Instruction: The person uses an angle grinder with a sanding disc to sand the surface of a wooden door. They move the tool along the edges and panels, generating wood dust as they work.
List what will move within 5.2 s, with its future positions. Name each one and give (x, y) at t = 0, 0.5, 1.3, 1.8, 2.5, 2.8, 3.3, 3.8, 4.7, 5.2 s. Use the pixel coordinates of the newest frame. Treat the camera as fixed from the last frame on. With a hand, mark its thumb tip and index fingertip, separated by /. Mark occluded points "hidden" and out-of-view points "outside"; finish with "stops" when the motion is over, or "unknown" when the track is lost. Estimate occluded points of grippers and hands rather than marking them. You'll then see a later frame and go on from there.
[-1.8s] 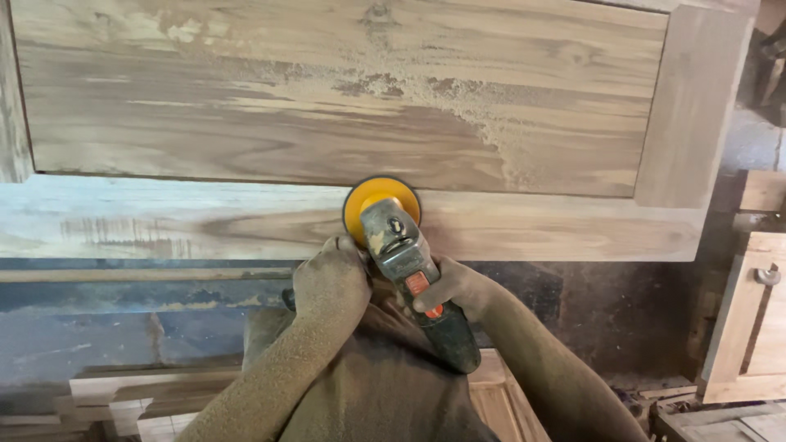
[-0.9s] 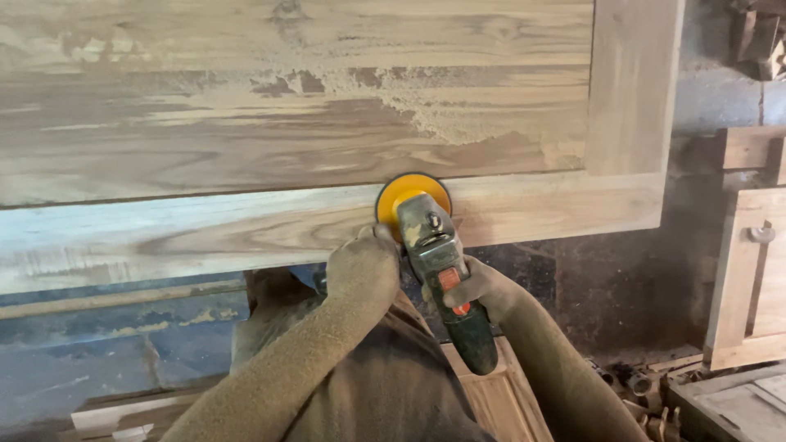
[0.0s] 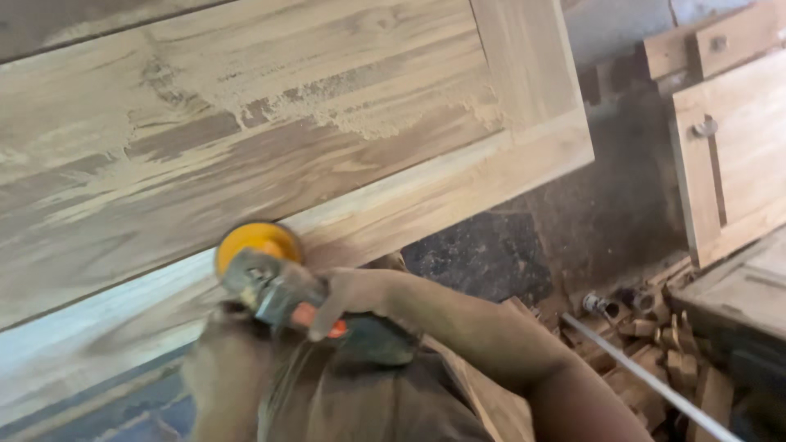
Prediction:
angle grinder with yellow sanding disc: (292, 300) (426, 258) (503, 217) (547, 202) (584, 210) (563, 216) (543, 233) (516, 233) (594, 229) (584, 230)
left hand: (269, 319)/(242, 317) (381, 272)/(369, 269) (452, 226)/(442, 226) (492, 206)/(483, 201) (547, 173)/(542, 171) (540, 173)/(531, 172) (519, 192)/(507, 189) (490, 192)/(475, 190) (568, 207)/(566, 187) (559, 214)/(554, 197)
right hand: (318, 339)/(294, 312) (457, 291)/(420, 268) (535, 249)/(492, 233) (572, 230)/(529, 220) (589, 233)/(557, 219) (570, 236)/(544, 221) (558, 256)/(536, 238) (526, 262)/(510, 245) (604, 252)/(567, 233) (602, 256)/(569, 234)

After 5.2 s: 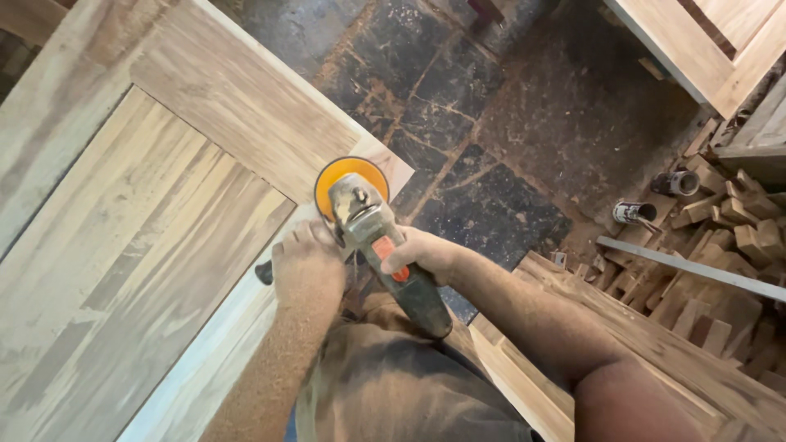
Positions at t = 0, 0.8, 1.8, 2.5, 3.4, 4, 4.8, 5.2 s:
angle grinder with yellow sanding disc: (376, 235) (316, 286) (416, 204) (361, 240) (203, 372) (147, 433) (118, 441) (158, 403)
left hand: (330, 242)/(317, 227) (279, 311)/(268, 298) (372, 198)/(361, 190) (317, 253)/(304, 244) (184, 397)/(171, 393) outside outside (159, 437)/(152, 439)
right hand: (387, 268)/(364, 247) (335, 319)/(312, 299) (425, 232)/(402, 214) (377, 271)/(364, 258) (228, 389)/(224, 377) outside/(167, 434) outside (179, 413)/(185, 398)

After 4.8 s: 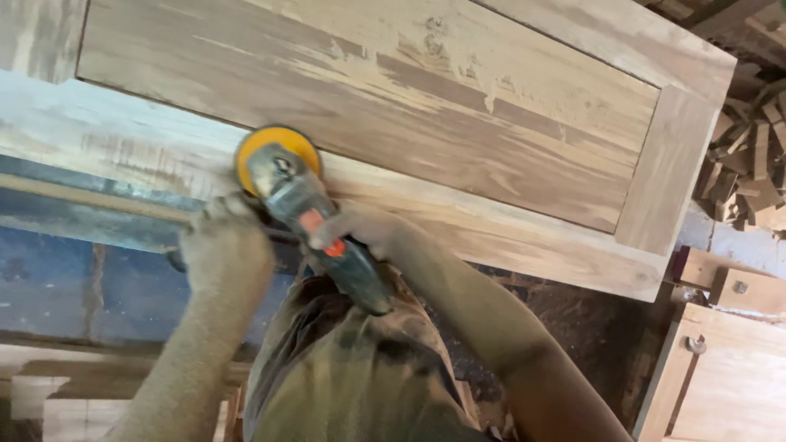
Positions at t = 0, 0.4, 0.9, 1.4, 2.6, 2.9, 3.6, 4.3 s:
angle grinder with yellow sanding disc: (305, 209) (399, 247) (479, 267) (530, 295) (640, 329) (663, 346) (491, 273) (93, 188)
left hand: (247, 226)/(226, 211) (347, 259)/(337, 250) (433, 281)/(424, 272) (488, 299)/(482, 292) (607, 307)/(603, 296) (629, 314)/(629, 298) (428, 302)/(399, 278) outside
right hand: (318, 243)/(304, 237) (415, 279)/(395, 264) (500, 298)/(469, 282) (546, 327)/(514, 306) (639, 358)/(620, 345) (663, 368)/(632, 344) (501, 298)/(473, 287) (131, 222)/(131, 221)

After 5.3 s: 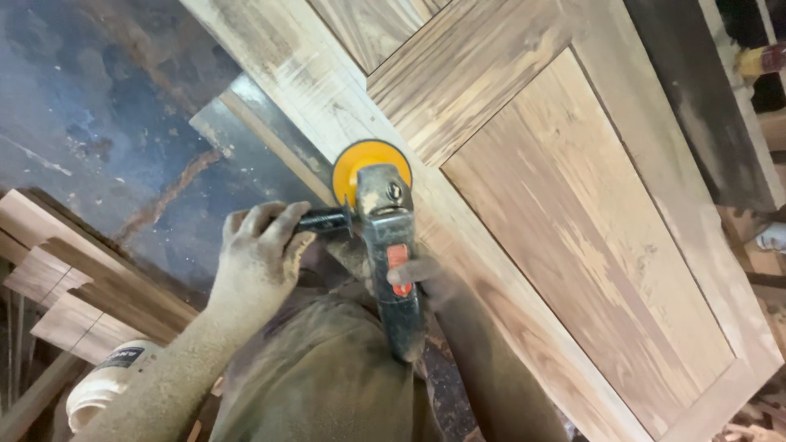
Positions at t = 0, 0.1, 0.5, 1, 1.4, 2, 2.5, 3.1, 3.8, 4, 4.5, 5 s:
angle grinder with yellow sanding disc: (392, 239) (401, 252) (439, 303) (489, 364) (507, 388) (571, 437) (449, 310) (381, 198) (435, 299) (452, 316) (494, 361) (529, 406)
left hand: (309, 236)/(303, 207) (321, 248)/(315, 219) (369, 298)/(365, 269) (428, 353)/(428, 325) (447, 378)/(446, 349) (529, 405)/(547, 379) (416, 295)/(414, 268) (329, 184)/(321, 146) (389, 294)/(382, 262) (407, 314)/(402, 282) (453, 359)/(447, 331) (489, 405)/(485, 375)
right hand: (394, 277)/(370, 257) (404, 289)/(380, 266) (440, 339)/(417, 319) (488, 398)/(465, 372) (505, 423)/(481, 396) outside/(535, 415) (446, 344)/(432, 318) (383, 235)/(363, 220) (435, 334)/(413, 308) (452, 350)/(430, 324) (497, 394)/(470, 363) (533, 438)/(503, 403)

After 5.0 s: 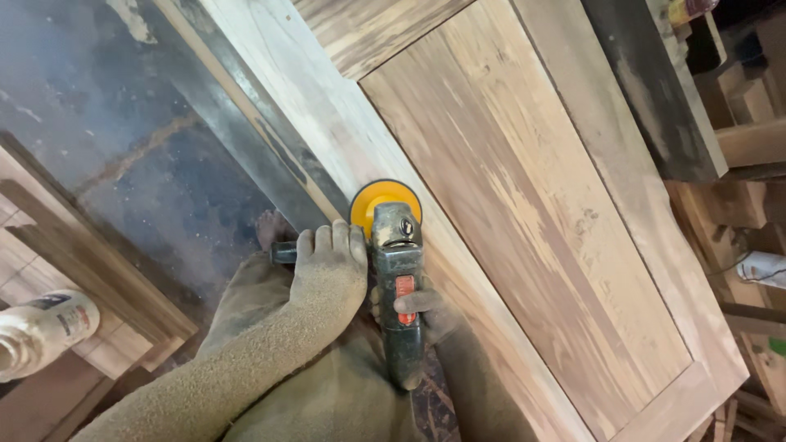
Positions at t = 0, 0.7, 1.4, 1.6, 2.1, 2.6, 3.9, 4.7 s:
angle grinder with yellow sanding disc: (400, 270) (439, 333) (487, 434) outside outside outside (468, 370) (320, 183)
left hand: (353, 263)/(349, 227) (397, 328)/(396, 294) (460, 422)/(464, 386) outside/(482, 417) outside outside (435, 350)/(440, 326) (271, 142)/(276, 111)
right hand: (402, 305)/(379, 277) (439, 370)/(415, 333) outside/(459, 420) outside outside outside (457, 403)/(438, 376) (305, 220)/(292, 197)

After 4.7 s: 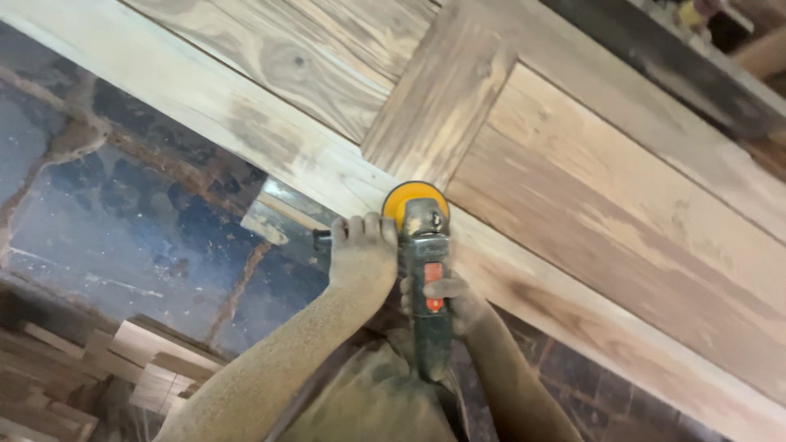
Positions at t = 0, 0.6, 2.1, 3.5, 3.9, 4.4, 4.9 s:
angle grinder with yellow sanding disc: (427, 259) (309, 202) (314, 208) (428, 273) (376, 252) (254, 202) (324, 246)
left hand: (386, 246)/(381, 224) (258, 195)/(251, 171) (262, 201)/(256, 178) (381, 253)/(380, 233) (331, 237)/(330, 210) (202, 203)/(192, 182) (275, 233)/(269, 211)
right hand: (428, 290)/(409, 275) (307, 232)/(293, 218) (316, 239)/(308, 233) (424, 309)/(406, 287) (371, 287)/(358, 267) (249, 236)/(242, 217) (324, 282)/(310, 263)

